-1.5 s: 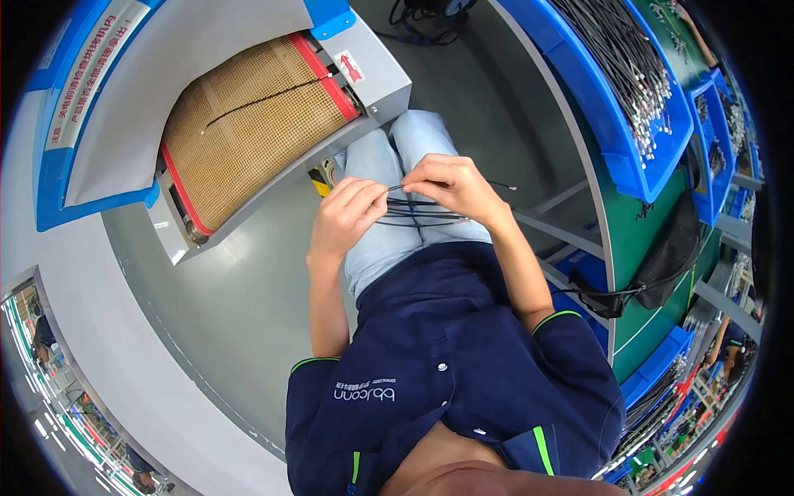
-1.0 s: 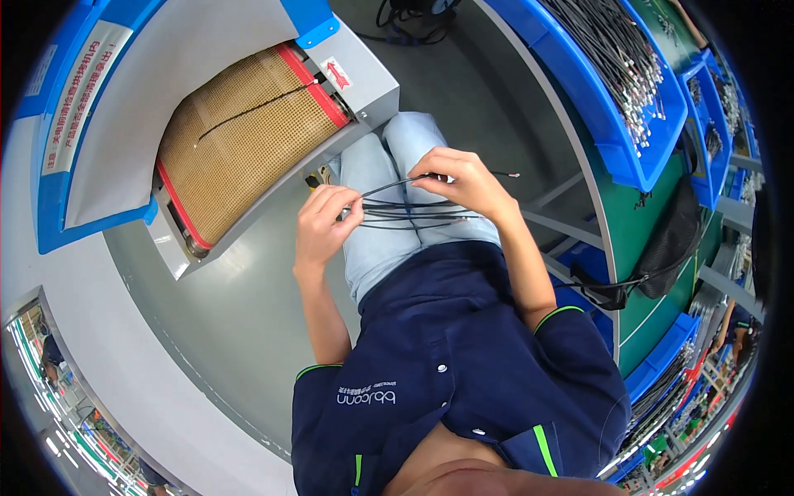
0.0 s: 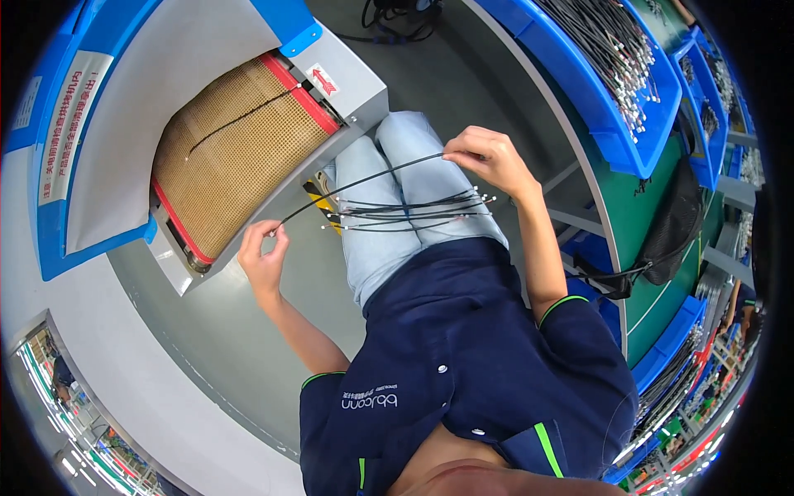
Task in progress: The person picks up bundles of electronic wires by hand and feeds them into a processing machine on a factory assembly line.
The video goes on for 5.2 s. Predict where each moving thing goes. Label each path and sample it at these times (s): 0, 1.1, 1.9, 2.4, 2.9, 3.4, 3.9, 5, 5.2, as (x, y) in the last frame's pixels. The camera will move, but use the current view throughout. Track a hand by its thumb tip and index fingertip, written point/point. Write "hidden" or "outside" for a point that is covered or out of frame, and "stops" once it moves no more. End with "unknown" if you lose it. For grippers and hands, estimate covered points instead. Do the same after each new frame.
black cable with metal ends: (362, 179) (198, 157) (246, 136) stops
black cable with metal ends: hidden hidden hidden (383, 203) (408, 205) (413, 191) (410, 181) (401, 183) (408, 179)
left hand: (280, 226)/(275, 222) (141, 199)/(139, 197) (258, 203)/(256, 192) (333, 214)/(332, 204) (331, 222)/(333, 219) (336, 222)/(342, 222) (337, 216)/(345, 218) (353, 203)/(349, 193) (358, 200)/(356, 193)
right hand: (447, 156)/(446, 149) (217, 145)/(216, 137) (359, 213)/(361, 204) (395, 204)/(396, 199) (442, 193)/(437, 186) (460, 170)/(455, 164) (447, 171)/(436, 163) (368, 201)/(364, 194) (374, 198)/(373, 191)

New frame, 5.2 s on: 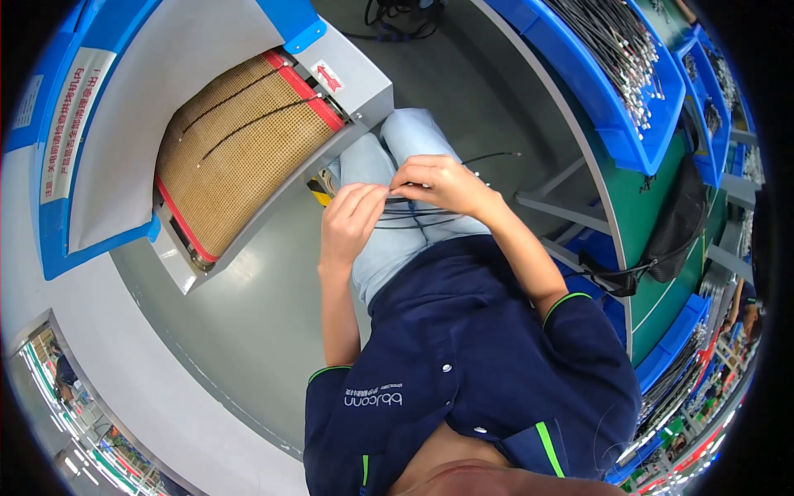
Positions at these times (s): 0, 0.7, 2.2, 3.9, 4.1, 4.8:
black cable with metal ends: (437, 174) (446, 174) (455, 179) (396, 169) (389, 172) (178, 172)
left hand: (382, 196)/(381, 188) (386, 196)/(386, 189) (391, 200)/(391, 194) (309, 211)/(305, 206) unknown
right hand: (400, 194)/(398, 186) (415, 190)/(416, 182) (421, 196)/(418, 189) (472, 156)/(473, 152) (466, 161)/(468, 156) (242, 137)/(241, 130)

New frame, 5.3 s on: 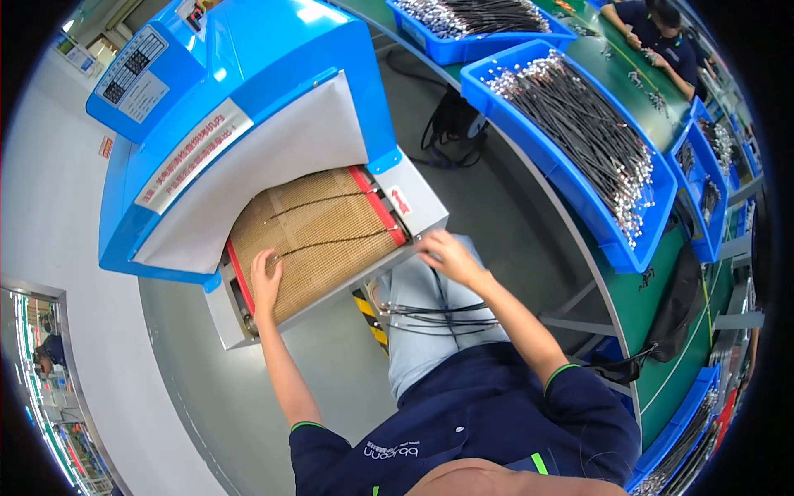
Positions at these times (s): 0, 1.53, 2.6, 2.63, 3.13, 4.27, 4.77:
black cable with metal ends: hidden (469, 287) (487, 282) (487, 283) (486, 284) (473, 283) (457, 281)
left hand: (281, 262)/(277, 252) (453, 297)/(451, 293) (482, 284)/(481, 283) (482, 284)/(482, 283) (481, 286)/(480, 281) (467, 284)/(468, 281) (455, 285)/(455, 282)
right hand: (420, 259)/(419, 251) (524, 276)/(522, 272) (491, 282)/(488, 278) (491, 283)/(488, 278) (491, 284)/(489, 280) (507, 278)/(504, 273) (512, 270)/(512, 267)

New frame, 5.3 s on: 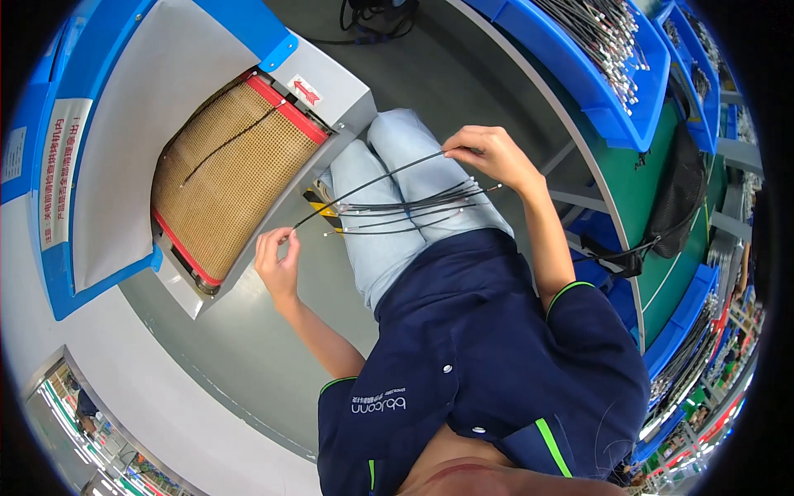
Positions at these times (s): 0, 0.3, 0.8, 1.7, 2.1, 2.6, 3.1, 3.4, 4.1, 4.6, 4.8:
black cable with metal ends: (371, 181) (370, 184) (366, 188) (225, 183) (212, 173) (225, 154) stops
black cable with metal ends: hidden hidden hidden hidden hidden hidden (356, 204) (368, 196) (378, 189) (389, 192) (383, 196)
left hand: (293, 232)/(287, 229) (289, 237)/(283, 234) (288, 244)/(282, 241) (159, 249)/(157, 248) (143, 247)/(140, 243) (250, 234)/(249, 223) (310, 217)/(303, 200) (306, 223)/(308, 216) (324, 232)/(324, 223) (340, 224)/(343, 217) (327, 229)/(331, 225)
right hand: (449, 154)/(448, 148) (446, 159)/(447, 152) (445, 167)/(446, 163) (249, 182)/(247, 175) (230, 174)/(219, 165) (368, 231)/(367, 220) (381, 206)/(389, 201) (416, 192)/(413, 183) (415, 180)/(408, 171) (381, 210)/(369, 202) (377, 207)/(368, 199)

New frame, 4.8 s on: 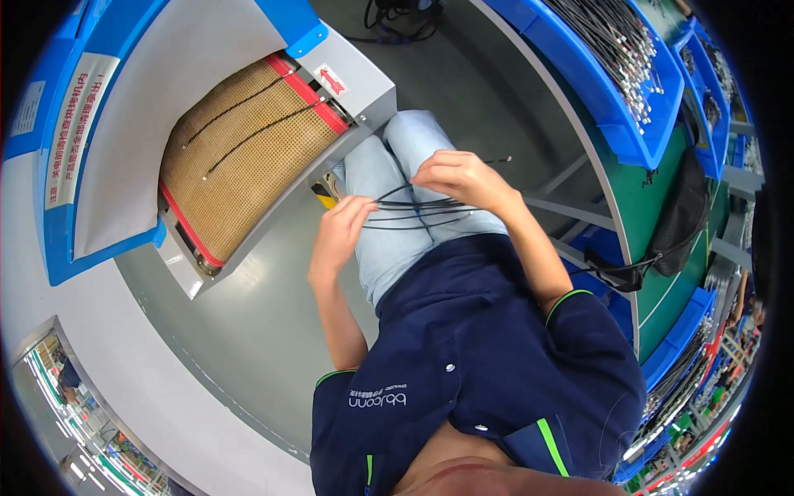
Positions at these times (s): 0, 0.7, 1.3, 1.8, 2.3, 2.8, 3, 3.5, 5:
black cable with metal ends: (428, 177) (446, 183) (438, 188) (427, 188) (420, 188) (413, 177) (413, 174) (406, 180) (385, 185)
left hand: (370, 204)/(372, 201) (393, 211)/(389, 205) (386, 202)/(382, 193) (382, 205)/(381, 199) (383, 203)/(382, 199) (356, 207)/(352, 203) (353, 209)/(348, 205) (349, 218)/(346, 215) (306, 227)/(301, 224)
right hand: (423, 186)/(416, 178) (410, 206)/(404, 197) (402, 203)/(396, 196) (409, 199)/(409, 190) (422, 198)/(421, 188) (482, 172)/(478, 162) (488, 169)/(486, 159) (496, 167)/(498, 161) (491, 159)/(494, 155)

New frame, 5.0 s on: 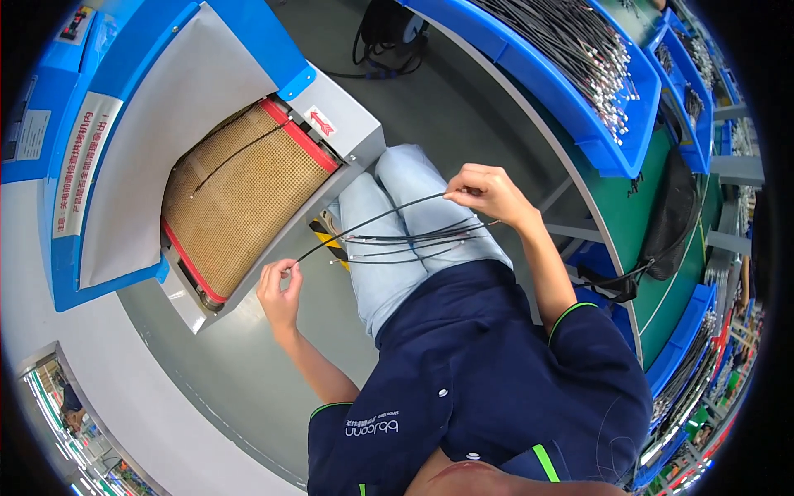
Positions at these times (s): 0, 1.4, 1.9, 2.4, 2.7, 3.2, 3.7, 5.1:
black cable with metal ends: (370, 221) (244, 176) stops
black cable with metal ends: hidden hidden (375, 228) (376, 216) (382, 210) (389, 198) (386, 214) (423, 227)
left hand: (295, 265)/(291, 262) (200, 247)/(196, 239) (315, 233)/(312, 220) (323, 232)/(323, 229) (332, 232)/(331, 229) (337, 233)/(333, 228) (353, 236)/(353, 231) (372, 245)/(371, 238)
right hand: (447, 196)/(450, 192) (350, 231)/(349, 224) (384, 229)/(386, 223) (395, 215)/(392, 209) (392, 211)/(388, 204) (362, 214)/(360, 208) (362, 230)/(357, 224) (388, 244)/(386, 235)

